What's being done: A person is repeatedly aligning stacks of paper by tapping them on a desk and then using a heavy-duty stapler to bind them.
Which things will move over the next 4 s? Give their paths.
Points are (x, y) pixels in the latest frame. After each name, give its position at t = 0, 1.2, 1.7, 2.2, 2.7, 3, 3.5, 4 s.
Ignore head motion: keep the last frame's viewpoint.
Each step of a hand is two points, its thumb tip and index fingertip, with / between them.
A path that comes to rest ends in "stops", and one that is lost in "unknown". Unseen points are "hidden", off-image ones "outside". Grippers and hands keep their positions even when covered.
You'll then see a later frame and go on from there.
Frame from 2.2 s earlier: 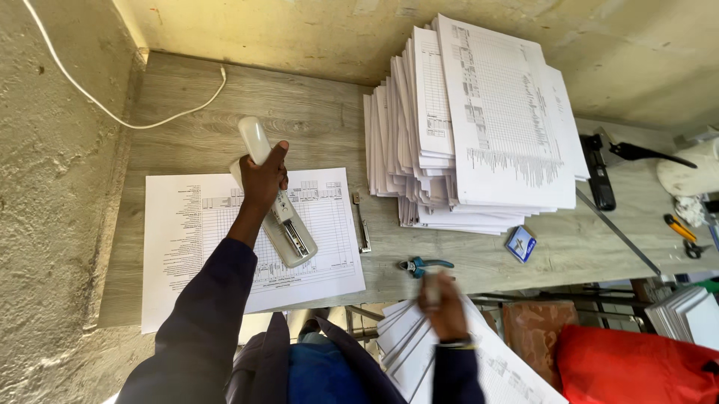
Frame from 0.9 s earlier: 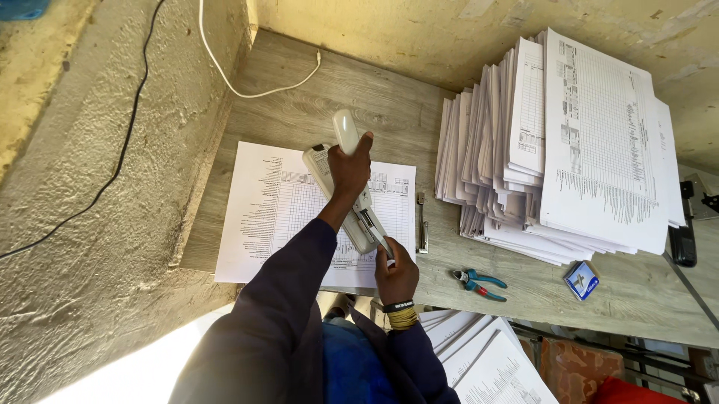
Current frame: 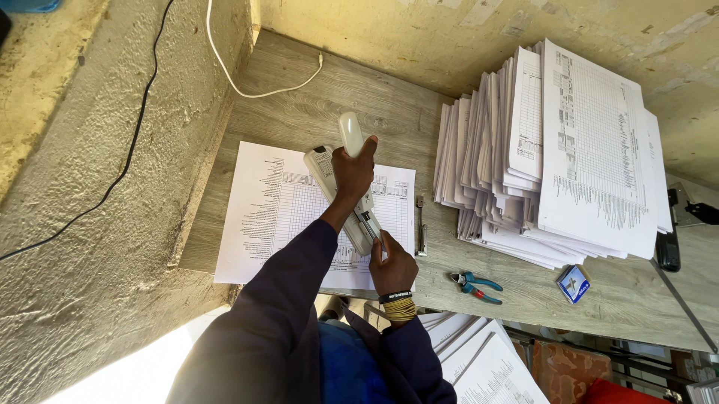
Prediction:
metal stapler pusher rod: (421, 227) (421, 227) (421, 227) (421, 227) (419, 221) (431, 221) (400, 254) (395, 261)
strip of staples: (382, 245) (377, 235) (379, 236) (373, 227) hidden hidden hidden hidden
right hand: (377, 245)/(381, 237) (378, 246)/(376, 236) (377, 255)/(376, 240) (367, 247)/(367, 225) (412, 234)/(430, 226) (435, 237)/(441, 237) (411, 274)/(412, 264) (400, 276)/(403, 266)

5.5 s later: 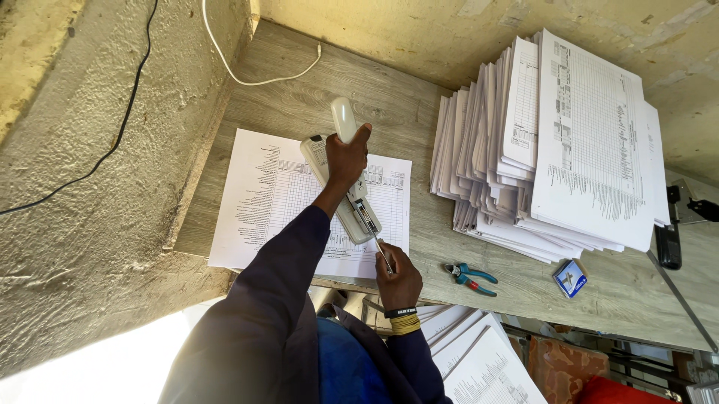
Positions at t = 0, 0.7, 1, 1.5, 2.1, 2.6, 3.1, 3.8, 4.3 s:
metal stapler pusher rod: (381, 249) (382, 244) (379, 235) (372, 230) (378, 237) (372, 229) (378, 241) (375, 239) (370, 229)
right hand: (381, 260)/(383, 251) (391, 256)/(389, 243) (384, 256)/(384, 239) (384, 266)/(377, 241) (381, 255)/(384, 234) (375, 244)/(378, 229) (382, 264)/(383, 244) (377, 260)/(382, 238) (374, 246)/(375, 225)

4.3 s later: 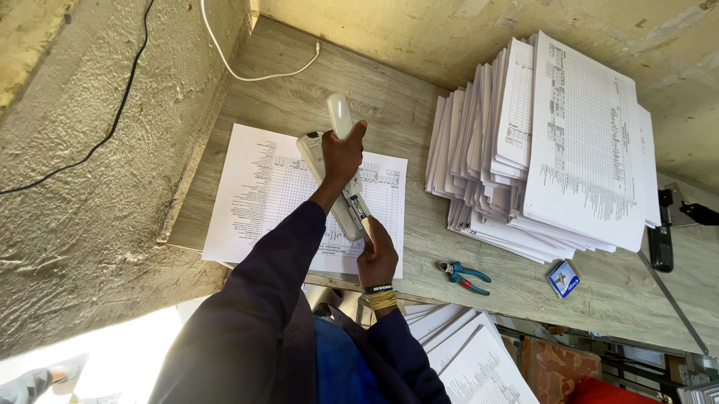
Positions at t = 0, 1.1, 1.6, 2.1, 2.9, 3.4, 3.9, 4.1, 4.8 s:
metal stapler pusher rod: (366, 226) (374, 240) (383, 230) (378, 239) (375, 240) (372, 233) (375, 240) stops
right hand: (370, 243)/(371, 222) (377, 261)/(379, 241) (389, 256)/(395, 238) (380, 256)/(384, 239) (378, 257)/(381, 239) (376, 256)/(374, 238) (382, 259)/(383, 242) (386, 263)/(386, 247) (379, 260)/(380, 248)

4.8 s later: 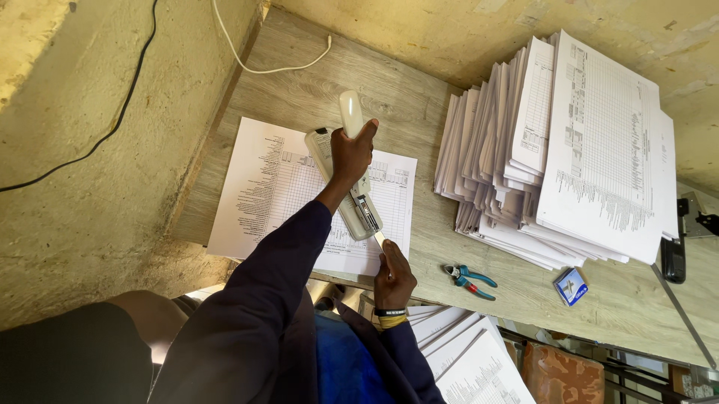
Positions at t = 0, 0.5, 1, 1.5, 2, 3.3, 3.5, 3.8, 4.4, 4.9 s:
metal stapler pusher rod: (380, 240) (379, 239) (379, 241) (379, 242) (378, 242) (370, 213) (369, 210) (368, 211) (368, 215) (366, 209)
right hand: (384, 261)/(385, 249) (383, 261)/(385, 246) (389, 275)/(381, 255) (387, 272)/(381, 255) (387, 274)/(380, 258) (383, 247)/(374, 229) (382, 245)/(372, 228) (382, 247)/(374, 226) (378, 248)/(377, 227) (377, 239)/(370, 219)

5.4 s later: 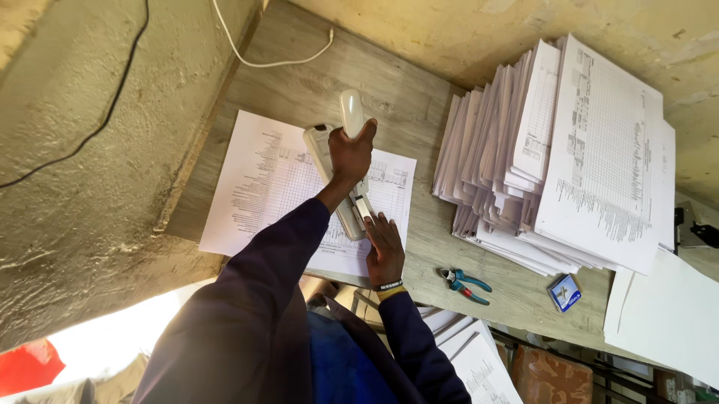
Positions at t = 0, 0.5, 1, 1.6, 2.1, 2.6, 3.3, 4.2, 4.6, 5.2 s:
heavy-duty stapler: (348, 180) (345, 179) (336, 179) (336, 170) (336, 171) (337, 166) (338, 167) (362, 175) (438, 251) (475, 259)
metal stapler pusher rod: (364, 209) (362, 209) (360, 204) (364, 195) (364, 195) (364, 192) (364, 190) (394, 215) hidden hidden
left hand: (375, 121)/(374, 143) (373, 124)/(371, 144) (356, 113)/(351, 134) (353, 117)/(350, 134) (353, 117)/(355, 137) (352, 117)/(356, 134) (354, 115)/(360, 137) (398, 130)/(371, 134) (501, 242)/(485, 260) (413, 274)/(409, 276)
right hand: (372, 237)/(364, 217) (364, 242)/(367, 223) (371, 223)/(366, 208) (373, 222)/(369, 206) (374, 223)/(367, 207) (379, 221)/(370, 211) (374, 223)/(369, 202) (408, 270)/(431, 252) (446, 287)/(475, 273) (492, 271)/(499, 259)

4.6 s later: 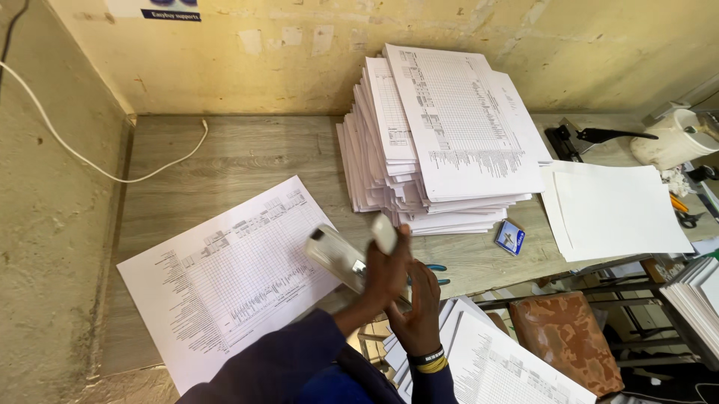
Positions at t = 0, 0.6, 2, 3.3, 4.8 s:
heavy-duty stapler: (365, 265) (413, 254) stops
set of printed table sheets: (238, 276) (238, 276) (243, 277) (257, 318) (206, 318)
left hand: (403, 231)/(402, 253) (356, 296)/(357, 299) (180, 361)/(183, 357) (173, 373)/(175, 359) (188, 351)/(170, 344)
right hand: (390, 292)/(407, 267) (428, 258)/(433, 243) (401, 291)/(403, 290) (355, 310)/(349, 294) (267, 360)/(255, 339)

